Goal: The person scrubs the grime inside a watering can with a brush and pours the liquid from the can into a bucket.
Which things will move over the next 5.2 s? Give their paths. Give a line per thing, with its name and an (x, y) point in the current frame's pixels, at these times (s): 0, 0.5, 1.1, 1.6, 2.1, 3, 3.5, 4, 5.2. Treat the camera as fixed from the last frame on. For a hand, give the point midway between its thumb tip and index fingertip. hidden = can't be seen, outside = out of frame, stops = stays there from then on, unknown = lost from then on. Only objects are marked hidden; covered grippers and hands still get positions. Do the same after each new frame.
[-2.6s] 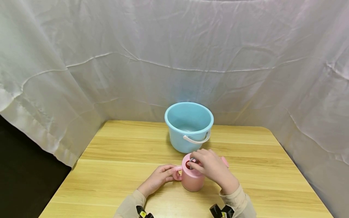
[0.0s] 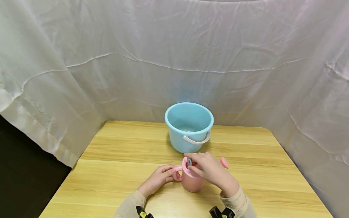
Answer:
right hand: (187, 162) (189, 161) (189, 158) (188, 158) (186, 161) (190, 156) (191, 156) (189, 158) (193, 153)

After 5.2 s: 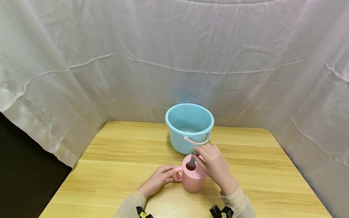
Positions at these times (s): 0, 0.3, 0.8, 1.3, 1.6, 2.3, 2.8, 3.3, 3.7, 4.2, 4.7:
right hand: (193, 154) (193, 154) (192, 155) (192, 158) (193, 161) (197, 159) (197, 157) (193, 161) (193, 162) (195, 161) (197, 159)

